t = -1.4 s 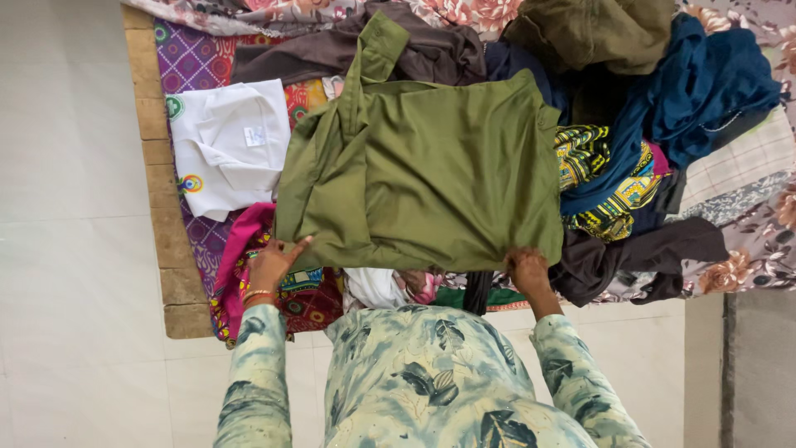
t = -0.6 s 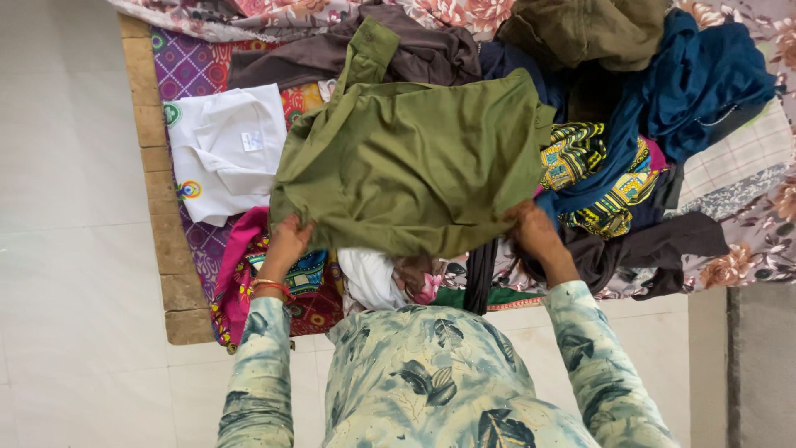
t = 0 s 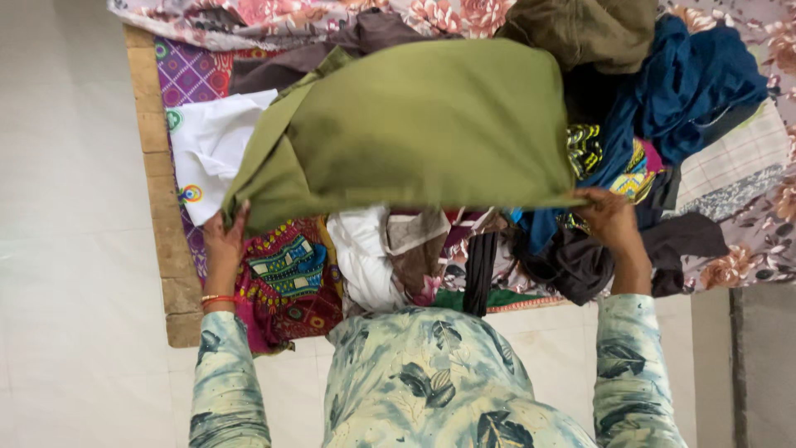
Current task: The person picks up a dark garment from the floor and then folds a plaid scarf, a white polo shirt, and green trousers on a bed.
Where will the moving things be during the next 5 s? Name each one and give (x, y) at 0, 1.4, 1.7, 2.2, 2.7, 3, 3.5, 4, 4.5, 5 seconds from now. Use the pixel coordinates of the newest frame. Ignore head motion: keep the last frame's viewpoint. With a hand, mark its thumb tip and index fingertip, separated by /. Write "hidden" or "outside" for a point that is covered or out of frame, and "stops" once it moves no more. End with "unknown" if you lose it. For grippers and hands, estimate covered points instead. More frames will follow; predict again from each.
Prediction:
olive green long-sleeved shirt: (410, 131) (399, 164) (396, 160) (413, 174) (421, 169) (426, 174) (424, 162) (424, 168) (413, 166) (434, 175)
left hand: (236, 209)/(236, 198) (388, 251)/(400, 217) (397, 257)/(400, 216) (379, 268)/(382, 233) (347, 252)/(332, 229) (317, 238)/(300, 226) (307, 246)/(300, 238) (329, 243)/(314, 235) (311, 263)/(301, 250) (327, 245)/(310, 224)
right hand: (574, 207)/(574, 195) (532, 211)/(543, 208) (483, 225)/(471, 228) (511, 241)/(509, 244) (441, 241)/(431, 242) (439, 239)/(435, 239) (407, 247)/(405, 257) (333, 156)/(331, 141) (452, 132)/(470, 132) (493, 200)/(493, 200)

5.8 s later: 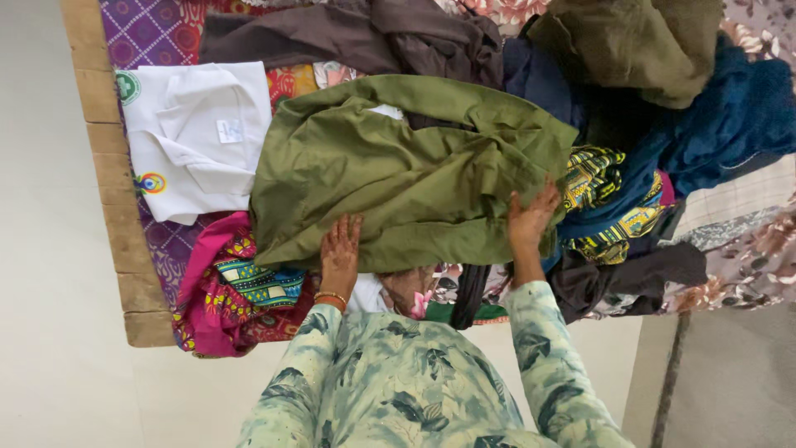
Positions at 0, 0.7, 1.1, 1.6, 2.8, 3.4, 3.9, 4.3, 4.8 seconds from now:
left hand: (347, 245)/(351, 215) (327, 250)/(334, 229) (356, 245)/(347, 226) (326, 230)/(328, 226) (306, 250)/(311, 248) (277, 232)/(277, 231) (256, 229)/(259, 225) (342, 229)/(316, 213) (350, 133)/(369, 102)
right hand: (515, 193)/(543, 177) (538, 221)/(547, 212) (553, 231)/(560, 228) (532, 241)/(536, 233) (432, 243)/(428, 244) (439, 243)/(440, 246) (476, 246)/(476, 243) (493, 230)/(514, 223) (521, 142)/(517, 119)

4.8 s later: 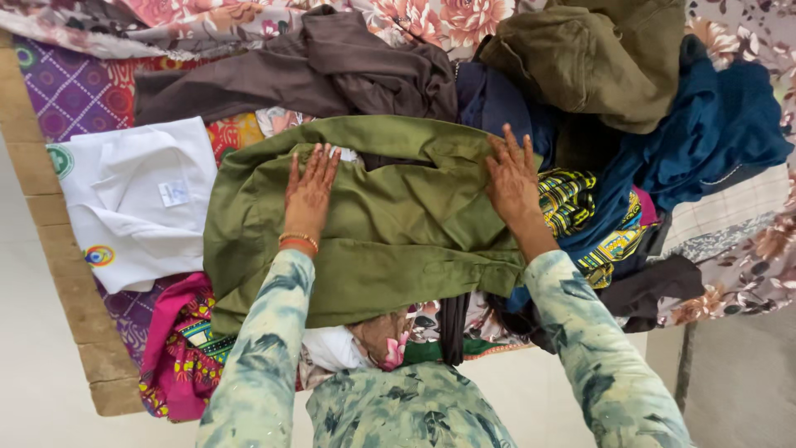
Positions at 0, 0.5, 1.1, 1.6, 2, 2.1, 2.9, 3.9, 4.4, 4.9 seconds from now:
olive green long-sleeved shirt: (367, 221) (376, 237) (378, 242) (374, 244) (383, 243) (388, 244) (383, 247) (382, 258) (384, 257) (372, 257)
left hand: (315, 185)/(331, 152) (304, 242)/(313, 226) (370, 272)/(391, 243) (366, 282)/(366, 251) (292, 255)/(292, 246) (277, 247)/(282, 239) (255, 231)/(242, 219) (268, 266)/(262, 253) (263, 231)/(265, 225) (267, 236)/(268, 218)
right hand: (492, 184)/(486, 161) (531, 234)/(529, 232) (487, 260)/(486, 241) (473, 257)/(480, 238) (368, 227)/(370, 210) (327, 220)/(325, 186) (316, 295)/(302, 276) (377, 250)/(374, 221) (378, 291)/(400, 269) (422, 322)/(414, 294)

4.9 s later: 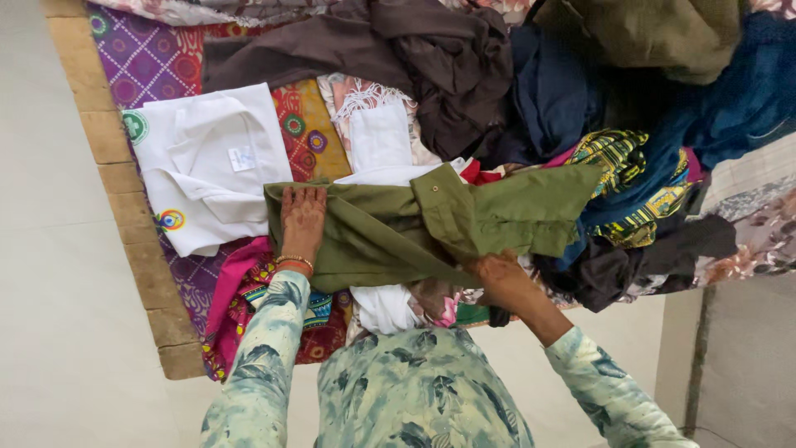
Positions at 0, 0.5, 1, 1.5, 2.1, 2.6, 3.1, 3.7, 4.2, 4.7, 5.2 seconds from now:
left hand: (318, 208)/(319, 191) (370, 233)/(355, 202) (363, 223)/(335, 198) (356, 225)/(335, 199) (352, 227)/(330, 202) (350, 227)/(327, 202) (336, 228)/(311, 207) (319, 210)/(298, 187) (314, 207)/(306, 191) (305, 188)/(301, 181) (324, 206)/(322, 184)
right hand: (476, 294)/(469, 267) (468, 255)/(477, 243) (480, 269)/(492, 257) (513, 283)/(513, 259) (552, 258)/(572, 247) (556, 240)/(562, 215) (564, 233)/(568, 212) (567, 210)/(579, 187) (404, 287)/(397, 282) (389, 271)/(387, 279) (374, 275)/(367, 281)

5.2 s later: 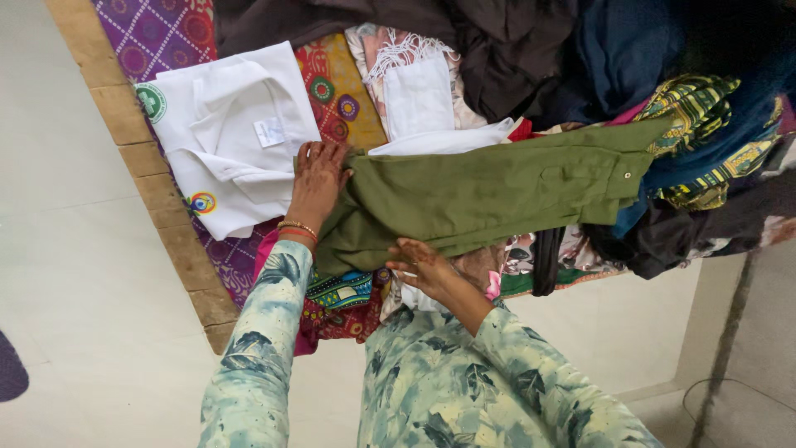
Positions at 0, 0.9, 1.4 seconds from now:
left hand: (352, 173)/(349, 149) (335, 177)/(329, 170) (388, 190)/(383, 156)
right hand: (408, 244)/(399, 250) (415, 247)/(418, 250) (465, 228)/(469, 226)

